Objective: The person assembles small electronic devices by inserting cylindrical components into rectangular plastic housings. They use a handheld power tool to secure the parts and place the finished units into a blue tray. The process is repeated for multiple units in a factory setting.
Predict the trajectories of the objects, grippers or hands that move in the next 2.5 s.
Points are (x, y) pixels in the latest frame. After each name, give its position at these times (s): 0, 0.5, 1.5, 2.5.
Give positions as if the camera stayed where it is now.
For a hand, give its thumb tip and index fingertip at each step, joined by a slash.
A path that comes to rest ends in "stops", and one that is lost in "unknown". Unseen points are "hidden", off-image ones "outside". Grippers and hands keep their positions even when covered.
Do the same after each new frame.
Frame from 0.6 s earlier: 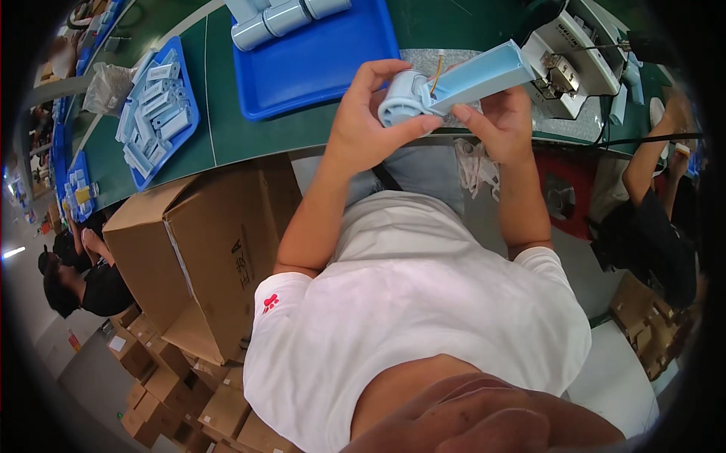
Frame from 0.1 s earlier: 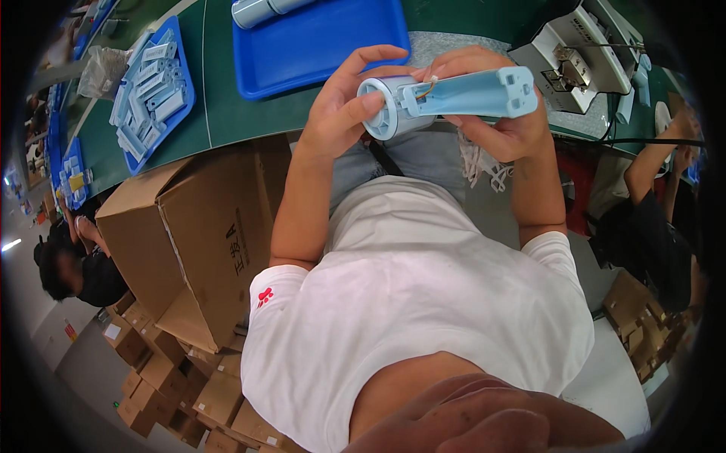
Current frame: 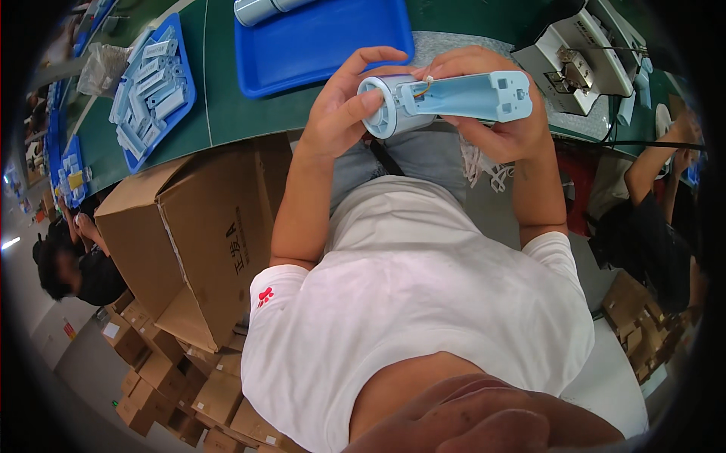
light blue plastic device with cylindrical head: (442, 99) (418, 66) (390, 78) (317, 20)
left hand: (373, 93)/(397, 53) (350, 71)/(365, 42) (388, 100)/(341, 30) (327, 76)/(268, 39)
right hand: (457, 105)/(437, 82) (414, 92)/(408, 46) (384, 106)/(375, 71) (320, 34)/(315, 4)

